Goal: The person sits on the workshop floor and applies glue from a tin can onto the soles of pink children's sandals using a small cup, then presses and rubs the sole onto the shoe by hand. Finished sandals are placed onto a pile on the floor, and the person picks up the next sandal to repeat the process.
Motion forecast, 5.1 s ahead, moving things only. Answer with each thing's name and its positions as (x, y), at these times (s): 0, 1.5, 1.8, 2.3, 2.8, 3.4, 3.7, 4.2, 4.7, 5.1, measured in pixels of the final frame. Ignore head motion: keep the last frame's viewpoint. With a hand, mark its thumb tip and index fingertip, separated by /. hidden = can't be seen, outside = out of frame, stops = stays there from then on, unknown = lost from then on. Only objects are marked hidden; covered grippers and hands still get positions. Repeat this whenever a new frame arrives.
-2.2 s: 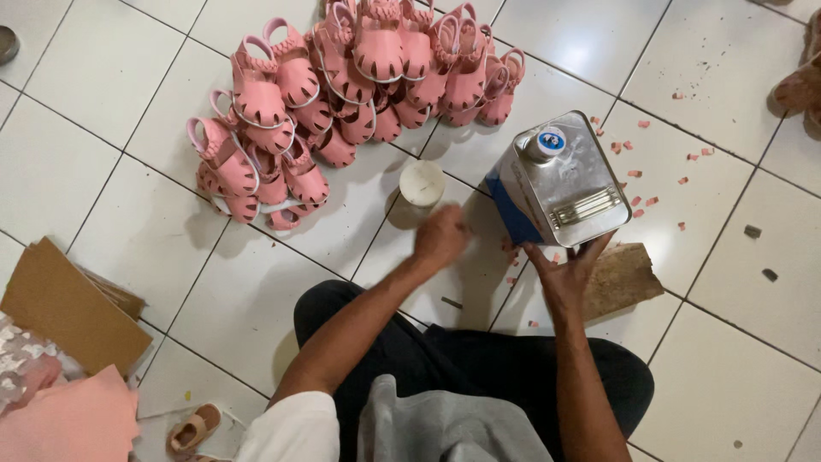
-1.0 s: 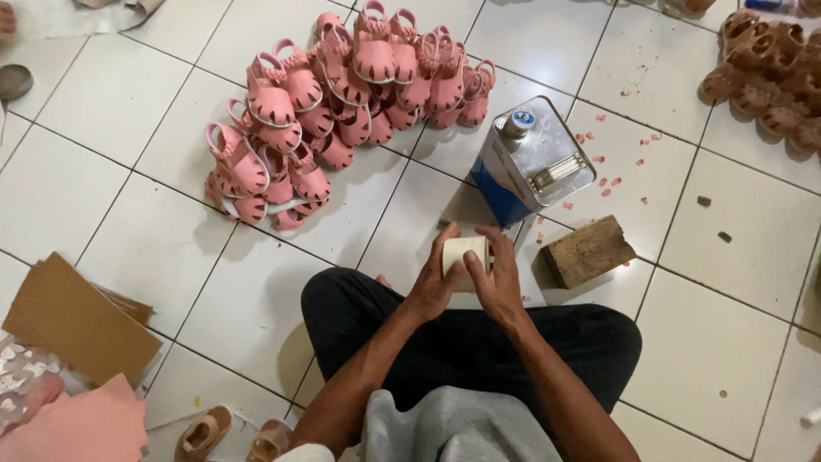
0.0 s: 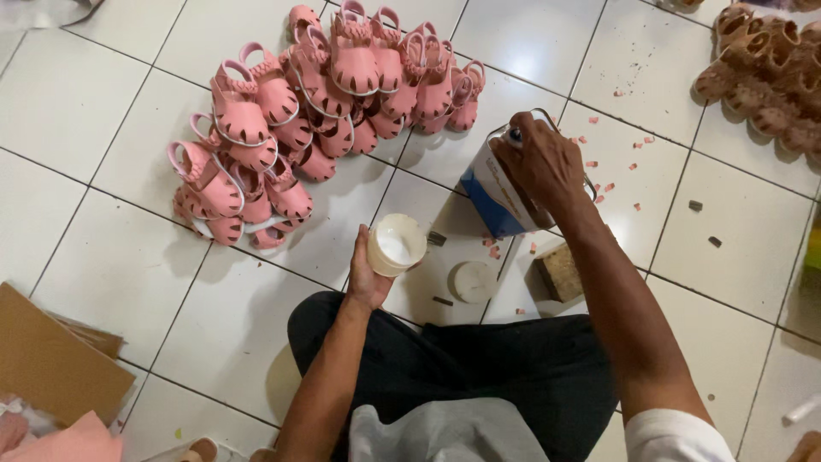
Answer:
blue and white metal tin can: (511, 184) (528, 178) (538, 168) (588, 232) (589, 234) (581, 241) (585, 242) (570, 235) (566, 248) (580, 163)
small blue and white can cap: (516, 132) (577, 274) stops
small cream plastic cup: (396, 244) (403, 239) (400, 233) (426, 234) (443, 237) (445, 239) (446, 240) (429, 243) (439, 240) (442, 232)
left hand: (360, 225)/(401, 221) (363, 221)/(409, 211) (363, 219)/(407, 211) (392, 215)/(435, 213) (410, 212)/(453, 214) (414, 212)/(458, 215) (414, 213)/(458, 217) (405, 224)/(450, 218) (411, 222)/(443, 224) (425, 220)/(434, 225)
right hand: (492, 143)/(516, 124) (513, 236)/(584, 204) (521, 211)/(595, 171) (629, 304)/(613, 203) (651, 304)/(625, 214) (642, 321)/(616, 230) (647, 320)/(633, 231) (615, 307)/(633, 197) (606, 311)/(627, 217) (566, 217)/(670, 155)

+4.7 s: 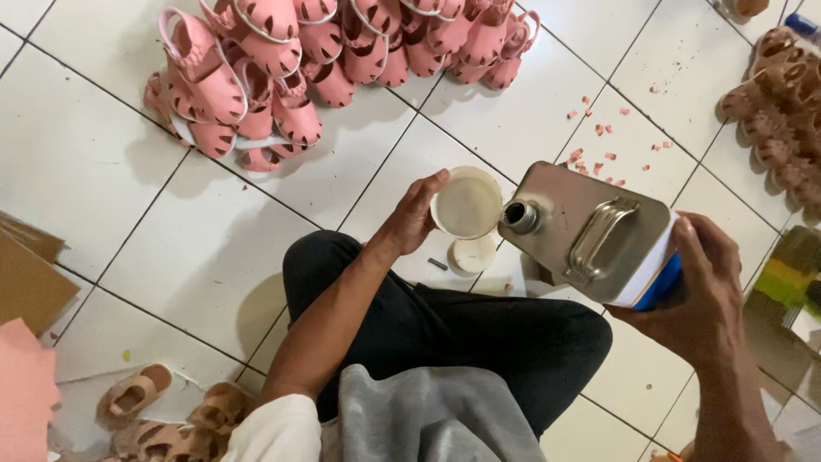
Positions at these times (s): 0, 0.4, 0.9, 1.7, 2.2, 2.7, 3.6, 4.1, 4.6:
blue and white metal tin can: (597, 237) (626, 153) (590, 133) (575, 151) (575, 151) (575, 151) (624, 61) (601, 74) (601, 74)
small blue and white can cap: (575, 262) (575, 262) (581, 260) (590, 256) (628, 109) (614, 106) hidden hidden hidden
small cream plastic cup: (466, 203) (462, 194) (437, 179) (431, 183) (431, 183) (431, 183) (431, 183) (429, 186) (457, 163)
left hand: (436, 176)/(463, 186) (443, 177)/(446, 185) (422, 162)/(416, 163) (407, 150)/(390, 147) (409, 147)/(393, 142) (414, 152)/(399, 146) (410, 148)/(396, 141) (403, 154)/(393, 159) (431, 161)/(430, 160)
right hand: (610, 304)/(673, 219) (591, 205)/(717, 165) (554, 173)/(641, 158) (574, 250)/(590, 239) (608, 123)/(625, 95) (596, 125)/(608, 101) (641, 63)/(708, 17) (574, 177)/(598, 154) (540, 242)/(551, 227)

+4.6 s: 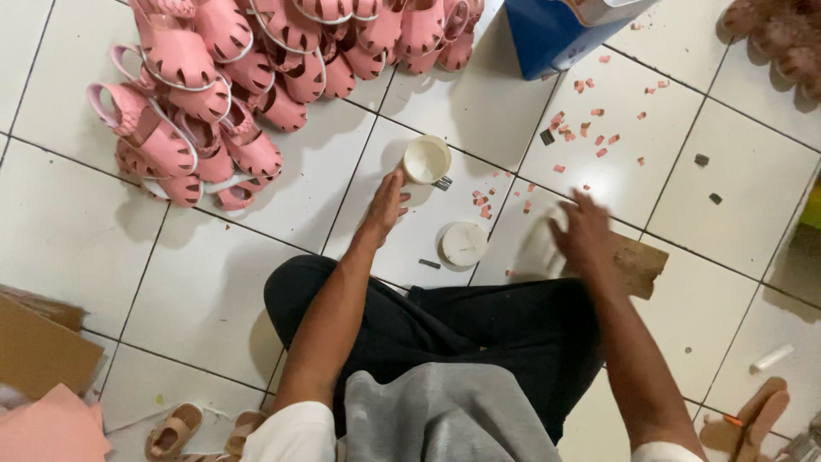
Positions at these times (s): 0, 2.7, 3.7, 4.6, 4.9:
round cream cup lid: (463, 244) (463, 244) (463, 244) (485, 229) (483, 234)
pink child's sandal: (176, 45) (176, 45) (176, 45) (172, 24) (172, 25)
left hand: (400, 162)/(404, 159) outside (309, 274)/(289, 242) (232, 95)/(196, 17) (231, 76)/(200, 0)
right hand: (536, 220)/(547, 201) (524, 201)/(565, 171) (575, 311)/(589, 302) (468, 244)/(483, 215) (471, 241)/(488, 215)

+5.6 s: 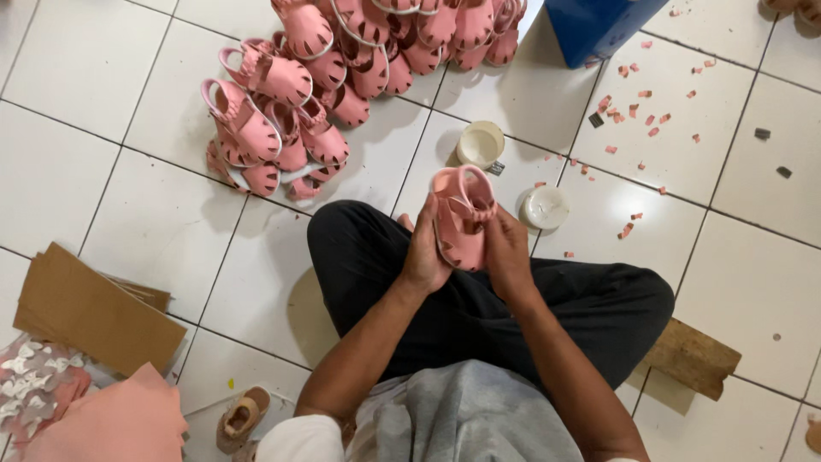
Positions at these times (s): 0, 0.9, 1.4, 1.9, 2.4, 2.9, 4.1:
small cream plastic cup: (481, 144) (481, 144) (481, 144) (481, 144) (518, 177) (527, 182) (527, 182)
pink child's sandal: (462, 218) (471, 240) (454, 225) (427, 219) (439, 229) (458, 229) (482, 254)
left hand: (428, 197)/(454, 185) (472, 239)/(471, 197) (459, 249)/(461, 227) (419, 237)/(419, 216) (431, 248)/(433, 223) (447, 247)/(449, 224) (480, 270)/(493, 236)
right hand: (486, 206)/(473, 196) (478, 231)/(482, 218) (469, 226)/(471, 214) (519, 206)/(542, 163) (498, 200)/(523, 152) (506, 197)/(523, 182) (530, 274)/(510, 228)

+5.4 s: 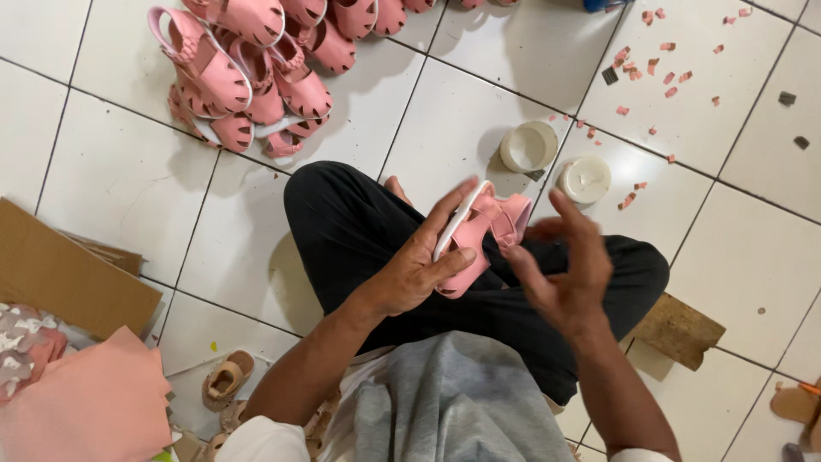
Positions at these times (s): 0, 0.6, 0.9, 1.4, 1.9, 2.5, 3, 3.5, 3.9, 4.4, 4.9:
pink child's sandal: (475, 239) (467, 239) (462, 265) (456, 205) (430, 175) (443, 150) (449, 163) (448, 170) (434, 171) (434, 177) (445, 186)
left hand: (471, 257)/(475, 190) (468, 228)/(475, 187) (432, 208)/(475, 209) (452, 233)/(437, 170) (411, 175)/(419, 150) (429, 142)/(424, 137) (443, 161)/(428, 144) (441, 169)/(425, 150) (424, 165)/(415, 156) (427, 173)/(414, 158) (442, 185)/(424, 163)
right hand: (512, 237)/(560, 189) (505, 242)/(546, 197) (509, 232)/(517, 179) (491, 209)/(498, 182) (505, 169)/(523, 157) (514, 230)/(510, 210) (488, 219)/(479, 189) (481, 225)/(474, 200) (522, 199)/(533, 179) (508, 179)/(526, 175) (477, 241)/(468, 217)

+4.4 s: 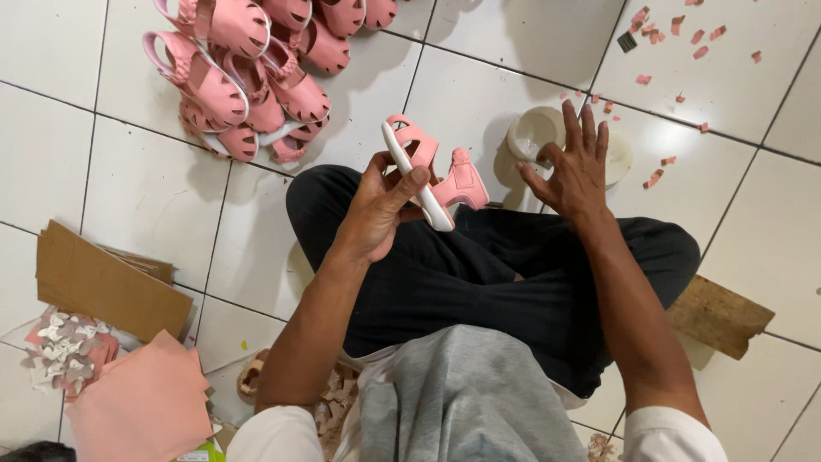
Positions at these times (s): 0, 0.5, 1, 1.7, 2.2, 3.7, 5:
pink child's sandal: (431, 173) (443, 182) (440, 188) (429, 187) (441, 192) (630, 238) outside
left hand: (420, 172)/(412, 154) (435, 183)/(423, 158) (433, 190)/(421, 163) (417, 185)/(412, 166) (434, 192)/(422, 166) (540, 216)/(542, 172) (453, 172)/(450, 169)
right hand: (519, 165)/(539, 159) (482, 236)/(469, 213) (477, 240)/(469, 218) (516, 160)/(537, 151) (481, 247)/(469, 222) (634, 242)/(686, 217) (788, 254)/outside

